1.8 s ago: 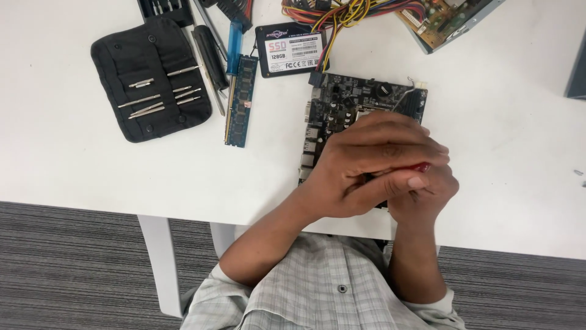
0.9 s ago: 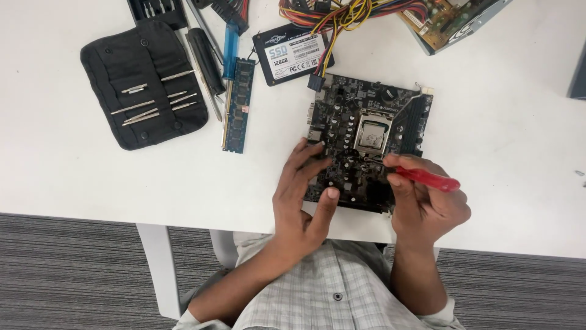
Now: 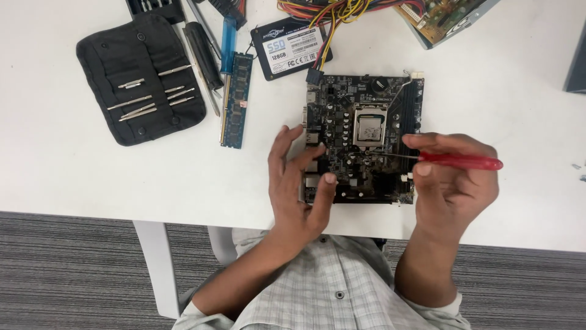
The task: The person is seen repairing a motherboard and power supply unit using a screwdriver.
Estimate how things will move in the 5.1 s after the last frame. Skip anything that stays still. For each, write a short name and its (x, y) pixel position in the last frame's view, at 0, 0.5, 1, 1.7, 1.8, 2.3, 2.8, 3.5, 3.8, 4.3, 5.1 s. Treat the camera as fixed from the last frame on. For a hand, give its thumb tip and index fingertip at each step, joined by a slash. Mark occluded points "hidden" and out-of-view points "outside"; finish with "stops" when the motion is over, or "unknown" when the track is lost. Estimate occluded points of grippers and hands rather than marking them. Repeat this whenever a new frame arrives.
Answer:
red-handled screwdriver: (438, 159) (412, 166) (415, 174) (432, 163) (427, 162) (398, 157) (402, 168) (442, 155) (409, 146) (426, 147) (430, 159)
right hand: (422, 160)/(442, 142) (425, 185)/(418, 163) (428, 186)/(433, 183) (431, 165)/(437, 145) (492, 175)/(442, 156) (455, 159)/(430, 189) (487, 187)/(433, 190) (481, 144)/(425, 144) (502, 109)/(456, 118) (511, 134)/(442, 129) (527, 175)/(459, 146)

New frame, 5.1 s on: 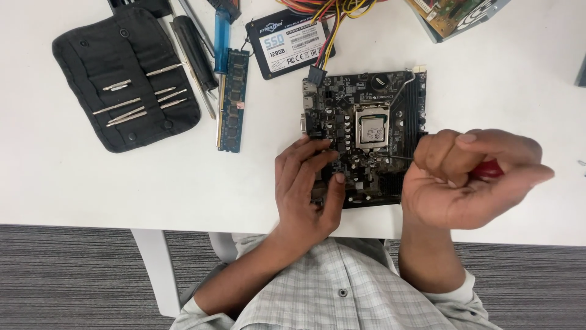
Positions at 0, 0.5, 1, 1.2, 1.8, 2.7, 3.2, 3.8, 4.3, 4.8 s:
red-handled screwdriver: (438, 162) (436, 164) (439, 165) (434, 165) (423, 156) (423, 163) (414, 167) (432, 165) (407, 166) (413, 172)
right hand: (541, 181)/(469, 149) (527, 149)/(496, 153) (526, 150)/(495, 154) (503, 148)/(485, 151) (514, 143)/(489, 144) (494, 153)/(489, 163) (466, 162)/(464, 173) (433, 164)/(449, 139) (454, 177)/(427, 154) (438, 187)/(443, 175)

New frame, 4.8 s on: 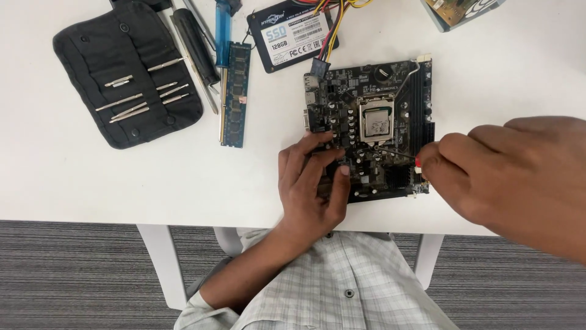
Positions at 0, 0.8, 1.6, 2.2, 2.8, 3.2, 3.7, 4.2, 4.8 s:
red-handled screwdriver: (418, 160) (512, 92) (504, 100) stops
black motherboard: (370, 132) (367, 135) (363, 137) (362, 134) (364, 141) (361, 142) (365, 142) stops
left hand: (342, 166)/(339, 153) (347, 174)/(342, 156) (350, 171)/(340, 146) (358, 174)/(341, 146) (317, 171)/(335, 142) (317, 175)/(333, 143) (318, 174)/(335, 142) stops
right hand: (447, 176)/(453, 163) (529, 127)/(526, 112) (399, 89)/(396, 80) (402, 136)/(392, 126) (404, 140)/(405, 132) (398, 144)/(424, 84) (413, 133)/(412, 121) (402, 140)/(418, 108) (389, 152)/(442, 81)

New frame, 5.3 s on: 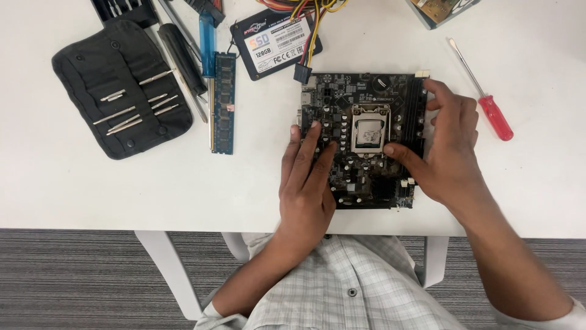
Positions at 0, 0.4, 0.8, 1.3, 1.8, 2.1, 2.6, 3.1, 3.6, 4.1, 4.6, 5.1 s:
black motherboard: (362, 141) (361, 141) (359, 140) (358, 141) (357, 138) (357, 138) (360, 138) (379, 140) (379, 139) (375, 144) (369, 143) (352, 140)
left hand: (318, 172)/(332, 145) (319, 171)/(332, 145) (317, 169)/(332, 144) (315, 168)/(330, 143) (314, 168)/(329, 142) (314, 170)/(330, 142) (315, 172)/(332, 139) (317, 167)/(340, 146) (336, 168)/(320, 137) (342, 175)/(297, 117) (330, 164)/(326, 128) (303, 160)/(315, 121)
right hand: (381, 149)/(431, 84) (384, 150)/(426, 92) (379, 150)/(427, 98) (384, 144)/(416, 100) (376, 132)/(412, 87) (358, 129)/(420, 79) (388, 115)/(452, 70) (429, 122)/(456, 71) (438, 123)/(466, 74) (419, 119)/(433, 90) (413, 114)/(439, 82) (443, 76)/outside

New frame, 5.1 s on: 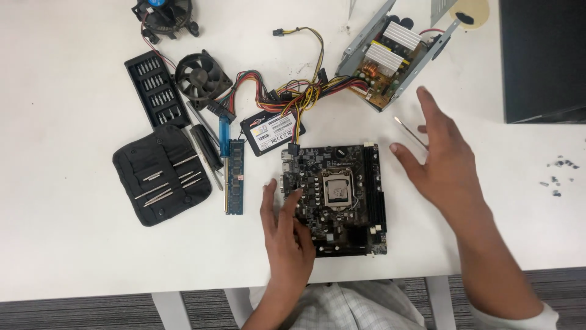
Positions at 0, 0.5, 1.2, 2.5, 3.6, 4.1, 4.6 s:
black motherboard: (334, 201) (324, 184) (310, 148) stops
grey metal power supply casing: (396, 53) (424, 33) (468, 80) (456, 138) (431, 152) stops
power supply circuit board with cables: (386, 63) (412, 53) (451, 102) (452, 151) (437, 148) stops
left hand: (293, 222)/(298, 189) (285, 211)/(294, 180) (246, 187)/(215, 156) (405, 235)/(397, 222) (503, 228)/(482, 160) (495, 221)/(477, 157) (496, 220)/(477, 162)
right hand: (391, 146)/(423, 90) (414, 99)/(437, 77) (448, 163)/(477, 151) (435, 191)/(449, 197) (466, 211)/(463, 164) (460, 228)/(472, 170) (454, 228)/(466, 167)

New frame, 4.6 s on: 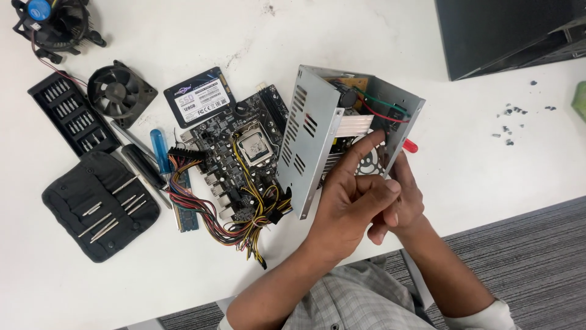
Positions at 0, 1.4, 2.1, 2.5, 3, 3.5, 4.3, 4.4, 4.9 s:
grey metal power supply casing: (349, 135) (349, 131) (357, 118) (359, 107) (355, 112) (353, 109) (357, 110) (355, 108) (348, 101)
power supply circuit board with cables: (351, 132) (350, 131) (355, 122) (354, 117) (347, 126) (347, 128) (359, 158) (363, 164) (350, 193)
left hand: (392, 185)/(381, 137) (398, 195)/(386, 144) (313, 248)/(306, 240) (321, 188)/(291, 165) (317, 171)/(304, 173) (327, 174)/(310, 167) (335, 201)/(319, 192) (340, 206)/(324, 198) (323, 239)/(306, 231)
right hand: (384, 201)/(392, 144) (378, 183)/(384, 140) (362, 167)/(367, 170) (366, 164)/(364, 162) (359, 179)/(368, 160) (362, 175)/(370, 155) (390, 153)/(418, 130) (386, 152)/(409, 126) (376, 150)/(396, 127)

